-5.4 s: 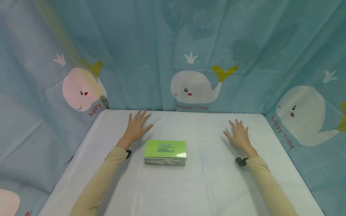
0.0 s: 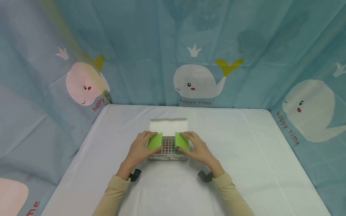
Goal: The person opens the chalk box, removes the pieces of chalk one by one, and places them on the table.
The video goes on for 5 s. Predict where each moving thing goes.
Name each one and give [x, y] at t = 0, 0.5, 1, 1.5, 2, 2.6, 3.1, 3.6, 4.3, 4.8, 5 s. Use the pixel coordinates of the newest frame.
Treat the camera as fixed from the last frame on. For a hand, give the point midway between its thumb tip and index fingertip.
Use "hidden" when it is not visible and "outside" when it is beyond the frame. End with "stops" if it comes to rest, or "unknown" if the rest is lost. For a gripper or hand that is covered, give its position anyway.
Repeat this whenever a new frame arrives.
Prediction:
left hand: [156, 142] [144, 137] [133, 139] [139, 147] [142, 152] [143, 150] [154, 144] [164, 143] stops
right hand: [176, 142] [188, 138] [190, 143] [191, 151] [188, 156] [187, 153] [186, 147] [173, 138] [173, 135] [186, 125] [193, 126]

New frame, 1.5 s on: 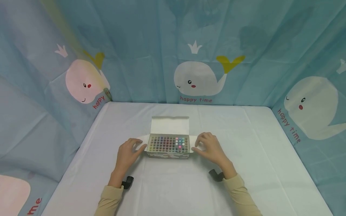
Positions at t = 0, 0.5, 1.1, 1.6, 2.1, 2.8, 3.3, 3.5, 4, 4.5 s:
pink chalk stick: hidden hidden hidden hidden hidden hidden [186, 129] [192, 131] [206, 140] [210, 148]
left hand: [140, 145] [143, 150] [144, 148] [155, 142] [164, 141] stops
right hand: [192, 149] [188, 154] [188, 151] [187, 146] [173, 136] [173, 133] [186, 124] [194, 124] [206, 133] [208, 141]

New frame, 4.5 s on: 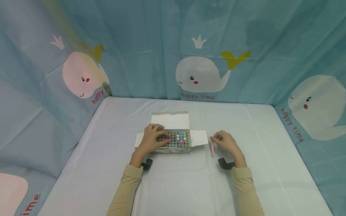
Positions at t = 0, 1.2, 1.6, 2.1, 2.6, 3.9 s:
right hand: [209, 140] [209, 133] [198, 128] [176, 137] [174, 135] [180, 129]

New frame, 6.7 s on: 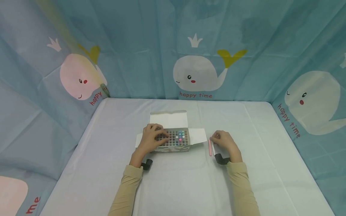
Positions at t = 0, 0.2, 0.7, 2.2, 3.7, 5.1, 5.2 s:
white chalk stick: hidden hidden hidden hidden [180, 134] [215, 141] [216, 142]
right hand: [210, 139] [209, 134] [197, 130] [173, 139] [180, 127] [210, 131] [212, 133]

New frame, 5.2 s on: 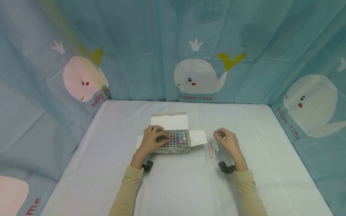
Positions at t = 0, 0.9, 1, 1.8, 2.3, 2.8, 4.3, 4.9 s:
blue chalk stick: hidden hidden hidden hidden hidden hidden [182, 131] [191, 129]
right hand: [212, 135] [214, 142] [213, 142] [207, 134] [191, 134] [178, 134] [180, 127] [190, 124]

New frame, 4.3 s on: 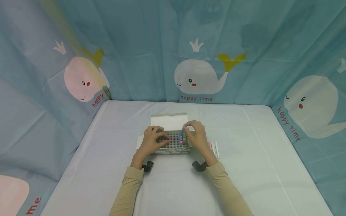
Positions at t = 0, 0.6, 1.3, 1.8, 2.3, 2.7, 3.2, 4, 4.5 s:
blue chalk stick: [182, 131] [191, 129] [202, 133] [211, 137] [218, 143] [221, 148] [222, 150] [222, 151] hidden
right hand: [181, 127] [190, 124] [201, 126] [207, 129] [215, 135] [218, 140] [218, 142] [213, 134] [200, 132]

